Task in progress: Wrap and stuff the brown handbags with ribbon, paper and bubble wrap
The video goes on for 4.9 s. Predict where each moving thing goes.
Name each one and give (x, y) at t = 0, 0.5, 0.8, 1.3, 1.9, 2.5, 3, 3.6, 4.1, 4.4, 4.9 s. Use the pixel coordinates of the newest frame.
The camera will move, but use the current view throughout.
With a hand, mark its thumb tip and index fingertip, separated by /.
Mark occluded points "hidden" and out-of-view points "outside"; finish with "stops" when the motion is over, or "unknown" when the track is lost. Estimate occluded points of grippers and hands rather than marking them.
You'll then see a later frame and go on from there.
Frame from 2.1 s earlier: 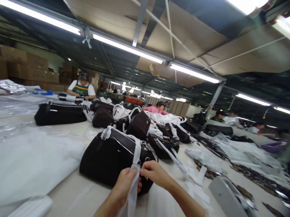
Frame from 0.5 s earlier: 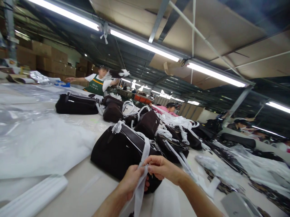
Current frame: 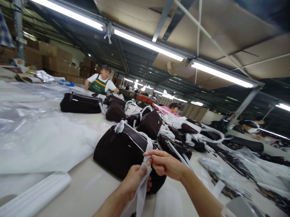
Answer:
white wrapping paper strip: (142, 187) (142, 188) (143, 186) (146, 186) (146, 183) (142, 183) (139, 184) stops
right hand: (151, 158)/(145, 156) (157, 164)/(154, 168) (157, 160)/(151, 155) (155, 178)/(154, 163) (149, 184)/(152, 167) (157, 191)/(154, 172) (164, 185)/(156, 185) (150, 170)/(149, 171) (148, 166)/(148, 171) (153, 170)/(155, 176) (155, 183)/(157, 185)

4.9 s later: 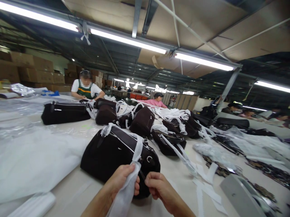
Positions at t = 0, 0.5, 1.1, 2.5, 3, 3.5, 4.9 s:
white wrapping paper strip: (126, 190) (134, 186) (130, 186) (132, 188) (130, 199) (129, 191) (126, 179)
left hand: (138, 161)/(137, 176) (135, 162)/(140, 177) (135, 160)/(138, 172) (128, 161)/(136, 168) (132, 196)/(141, 204) (133, 194)/(137, 190) (129, 194)/(133, 190)
right hand: (146, 182)/(148, 184) (129, 172)/(136, 179) (140, 168)/(140, 176) (140, 178)/(137, 180) (132, 198)/(132, 196) (128, 196)/(129, 194) (125, 173)/(127, 182)

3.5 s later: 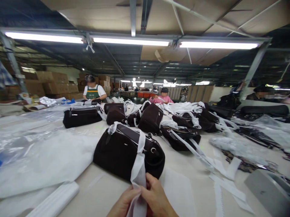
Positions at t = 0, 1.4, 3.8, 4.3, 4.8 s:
white wrapping paper strip: (138, 183) (136, 172) hidden hidden (135, 179)
piece of clear tape: hidden hidden hidden outside (200, 198)
right hand: (138, 187)/(139, 185) (134, 167)/(136, 175) outside outside (184, 197)/(189, 208)

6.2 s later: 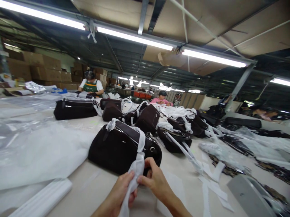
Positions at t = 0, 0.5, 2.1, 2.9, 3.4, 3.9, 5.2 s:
white wrapping paper strip: (133, 180) (131, 180) hidden hidden (134, 186) (133, 188) (136, 183)
piece of clear tape: hidden hidden outside outside (141, 198) (137, 197) hidden
right hand: (139, 179)/(144, 169) (134, 169)/(127, 164) outside outside (141, 203)/(144, 210) (137, 196)/(143, 198) (139, 194)/(130, 187)

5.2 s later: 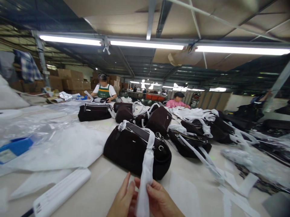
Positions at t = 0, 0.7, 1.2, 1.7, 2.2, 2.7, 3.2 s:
dark brown handbag: (136, 151) (136, 151) (136, 151) (138, 149) (142, 150) (144, 154) (141, 156)
white wrapping paper strip: (145, 181) (144, 185) (150, 166) (148, 160) (160, 160) (163, 162) (161, 166)
left hand: (135, 181)/(131, 173) (142, 196)/(138, 183) unknown

